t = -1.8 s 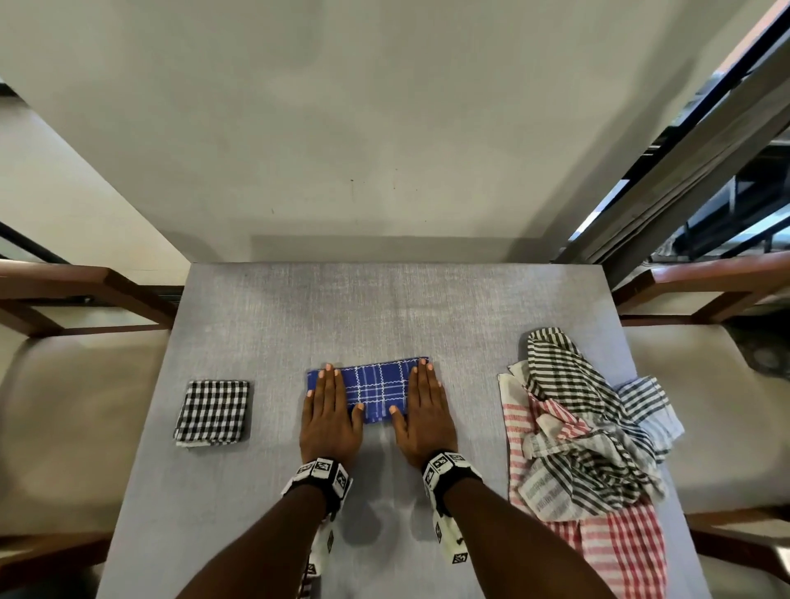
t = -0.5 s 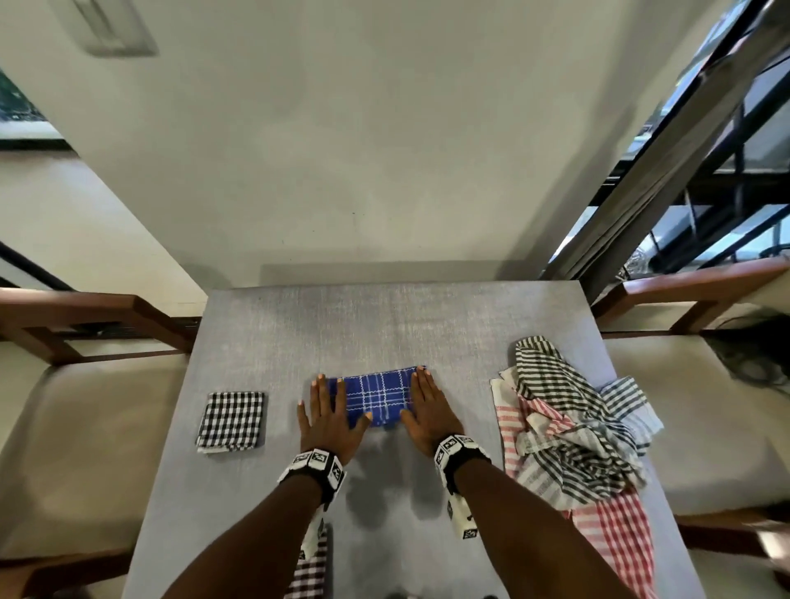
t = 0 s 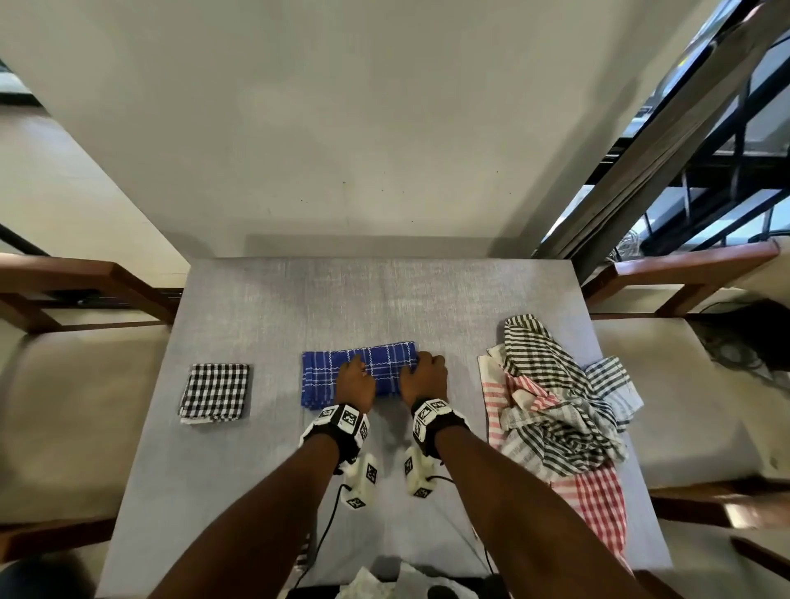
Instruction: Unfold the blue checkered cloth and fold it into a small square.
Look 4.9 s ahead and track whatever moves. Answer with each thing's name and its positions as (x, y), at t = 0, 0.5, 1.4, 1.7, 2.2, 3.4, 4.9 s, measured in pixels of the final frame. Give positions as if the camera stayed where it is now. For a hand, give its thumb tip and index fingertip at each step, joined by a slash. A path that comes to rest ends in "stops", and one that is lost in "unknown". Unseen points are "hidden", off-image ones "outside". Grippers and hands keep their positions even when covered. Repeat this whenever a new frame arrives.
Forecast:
blue checkered cloth: (359, 374) (360, 372) (315, 374) (329, 374) stops
left hand: (363, 378)/(357, 359) (370, 373)/(359, 356) (308, 359)/(309, 368) (308, 364)/(309, 375) (306, 388)/(303, 389) (312, 385)/(307, 354) (307, 381)/(286, 359)
right hand: (408, 367)/(417, 358) (404, 352)/(407, 359) (318, 367)/(319, 355) (303, 381)/(305, 376) (312, 382)/(314, 354) (335, 394)/(347, 355) (358, 370)/(368, 353)

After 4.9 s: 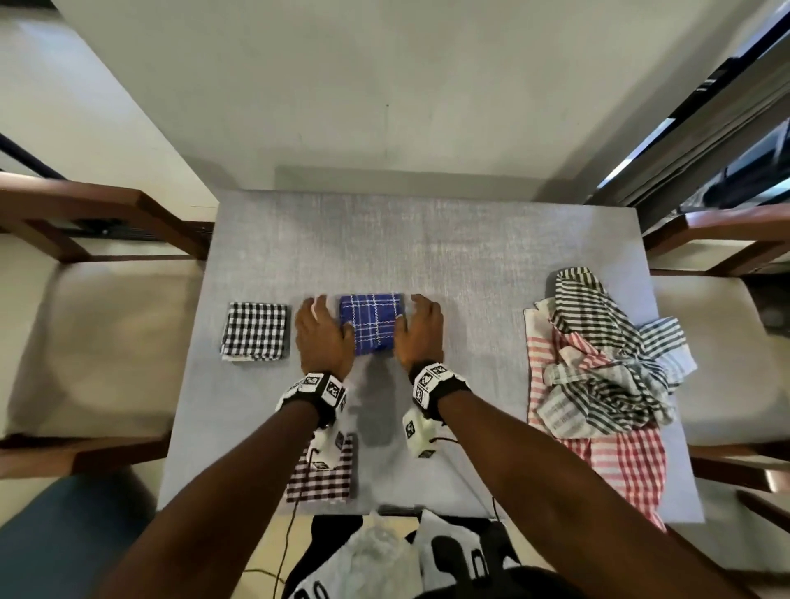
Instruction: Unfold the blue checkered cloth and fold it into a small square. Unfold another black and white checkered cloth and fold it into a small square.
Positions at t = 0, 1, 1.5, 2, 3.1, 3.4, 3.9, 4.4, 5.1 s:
blue checkered cloth: (372, 322) (335, 223) (327, 217) stops
black and white checkered cloth with striped border: (594, 315) (594, 315) (594, 315) (594, 315) (594, 315) (601, 312) (613, 309) (595, 296) (450, 236)
left hand: (348, 326)/(326, 303) (310, 225)/(310, 211) (309, 224)/(294, 214) (380, 327)/(371, 303) (446, 384)/(437, 347) (445, 385)/(435, 348) (456, 372)/(446, 362) (615, 253)/(605, 237) (424, 213)/(392, 170)
right hand: (400, 317)/(410, 300) (354, 216)/(363, 222) (348, 216)/(354, 218) (393, 324)/(389, 298) (634, 368)/(631, 344) (638, 357)/(632, 365) (685, 293)/(675, 302) (621, 275)/(615, 231) (565, 160)/(564, 178)

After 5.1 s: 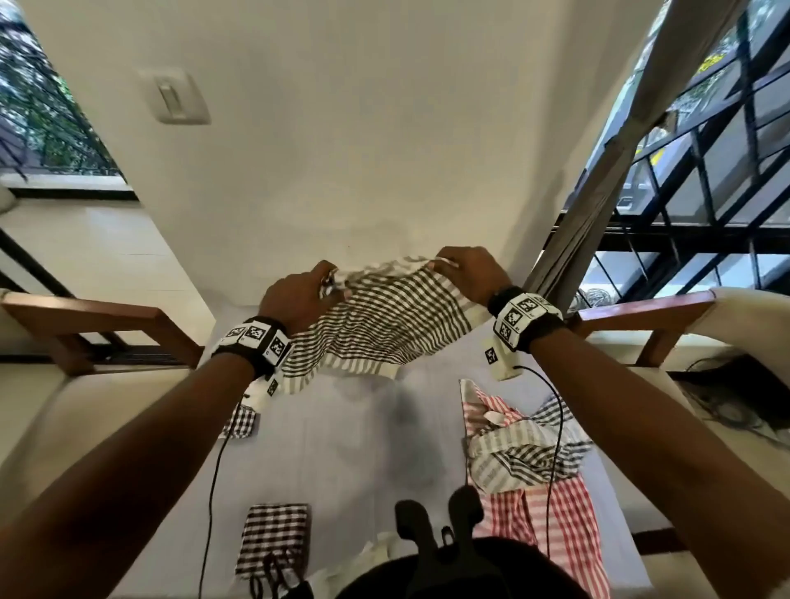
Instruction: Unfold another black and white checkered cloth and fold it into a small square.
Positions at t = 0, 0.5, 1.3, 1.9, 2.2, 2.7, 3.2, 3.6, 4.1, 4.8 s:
black and white checkered cloth with striped border: (380, 319) (380, 299) (364, 271) (368, 286) (366, 359) (363, 430) (370, 418) (369, 423) (360, 392) (360, 392)
left hand: (349, 294)/(332, 272) (326, 245)/(329, 250) (300, 231)/(294, 228) (278, 244)/(285, 244) (263, 387)/(267, 378) (265, 479)/(274, 476) (292, 379)/(291, 381) (295, 386)/(295, 386) (358, 441)/(355, 413) (355, 453)/(351, 430)
right hand: (431, 261)/(438, 273) (426, 251)/(433, 241) (452, 209)/(457, 221) (476, 239)/(470, 236) (462, 363)/(453, 357) (462, 482)/(453, 477) (452, 383)/(453, 388) (448, 379)/(448, 382) (376, 441)/(387, 412) (357, 458)/(361, 424)

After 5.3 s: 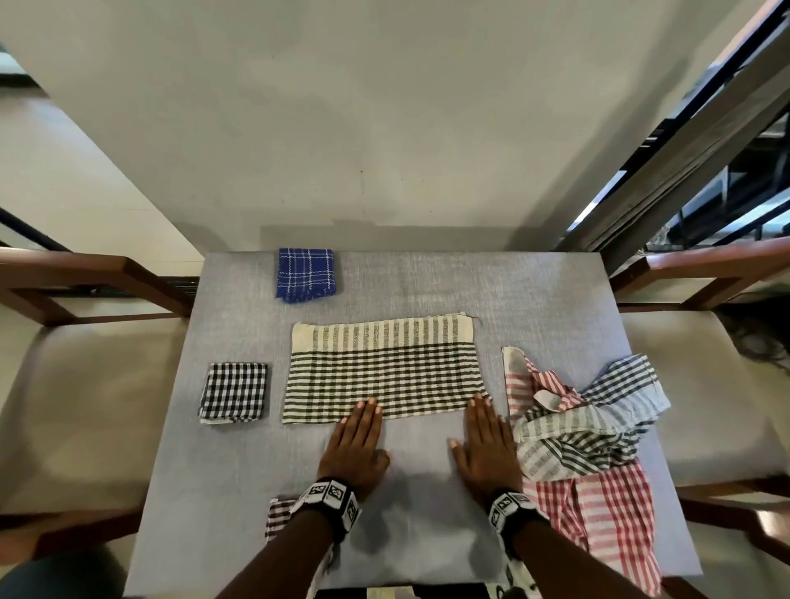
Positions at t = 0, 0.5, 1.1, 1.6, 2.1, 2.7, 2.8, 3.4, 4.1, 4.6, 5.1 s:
left hand: (381, 463)/(374, 427) (380, 443)/(365, 404) (355, 406)/(306, 398) (371, 370)/(361, 339) (357, 376)/(344, 344) (338, 359)/(317, 334) (339, 358)/(314, 334) (355, 361)/(337, 332) (345, 365)/(319, 337) (379, 372)/(363, 348) (355, 376)/(333, 346)
right hand: (453, 438)/(471, 403) (407, 435)/(413, 397) (408, 432)/(414, 394) (379, 382)/(384, 354) (426, 361)/(449, 337) (385, 360)/(398, 325) (399, 355)/(414, 322) (408, 357)/(418, 324) (425, 354)/(441, 320) (389, 377)/(395, 343) (424, 367)/(440, 332)

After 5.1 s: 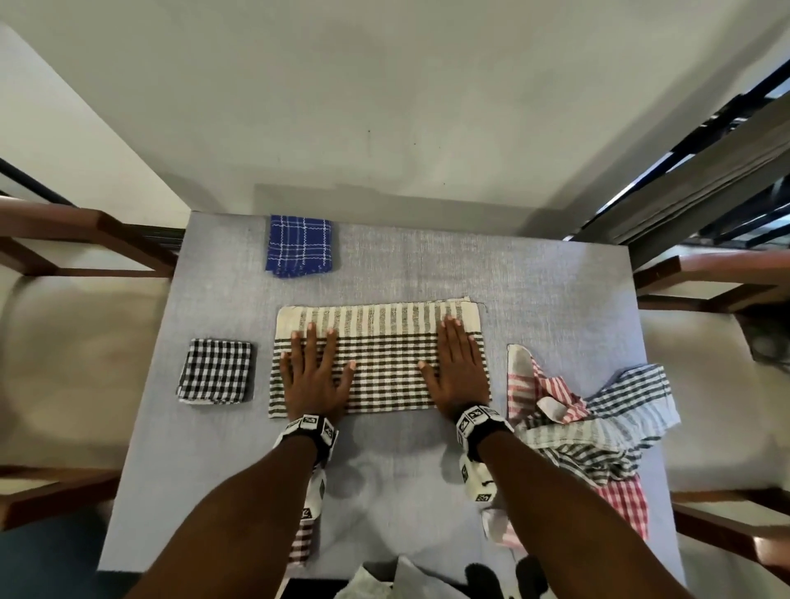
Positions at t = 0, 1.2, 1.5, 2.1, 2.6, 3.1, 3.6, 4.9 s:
black and white checkered cloth with striped border: (379, 357) (391, 361) (418, 360) (372, 362) (358, 357) (354, 355) (369, 365) (367, 368)
left hand: (349, 365)/(328, 331) (465, 314)/(477, 298) (484, 305)/(496, 303) (376, 294)/(385, 297) (308, 306)/(324, 310) (301, 316)/(307, 315) (326, 327)/(321, 318) (359, 360)/(346, 324)
right hand: (424, 362)/(445, 325) (484, 384)/(484, 385) (509, 383)/(514, 385) (403, 392)/(408, 387) (327, 397)/(329, 393) (307, 400)/(312, 403) (371, 403)/(370, 389) (369, 353)/(385, 315)

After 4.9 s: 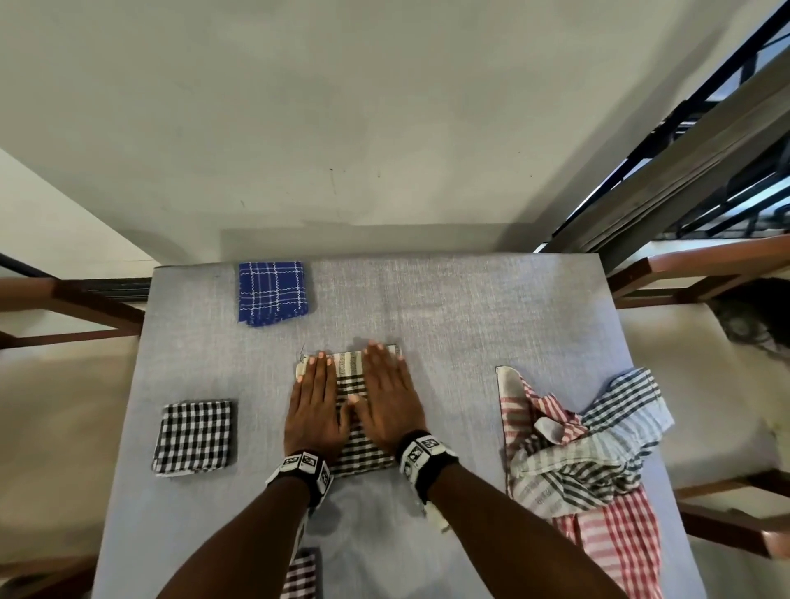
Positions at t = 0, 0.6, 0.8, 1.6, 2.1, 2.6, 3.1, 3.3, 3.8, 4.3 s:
black and white checkered cloth with striped border: (352, 409) (352, 409) (352, 409) (352, 409) (352, 409) (352, 409) (352, 409) (356, 414) (388, 417) (392, 395)
left hand: (345, 401)/(327, 364) (341, 400)/(325, 364) (340, 404)/(324, 366) (342, 398)/(320, 363) (351, 420)/(336, 385) (358, 417)/(344, 381) (388, 406)/(382, 368) (380, 390)/(407, 355) (370, 365)/(364, 352) (347, 364)/(341, 358)
right hand: (355, 393)/(367, 351) (359, 397)/(374, 358) (323, 409)/(336, 368) (371, 398)/(378, 356) (365, 424)/(378, 379) (384, 417)/(395, 374) (398, 440)/(412, 429) (405, 447)/(407, 437) (448, 377)/(445, 371) (445, 343)/(436, 342)

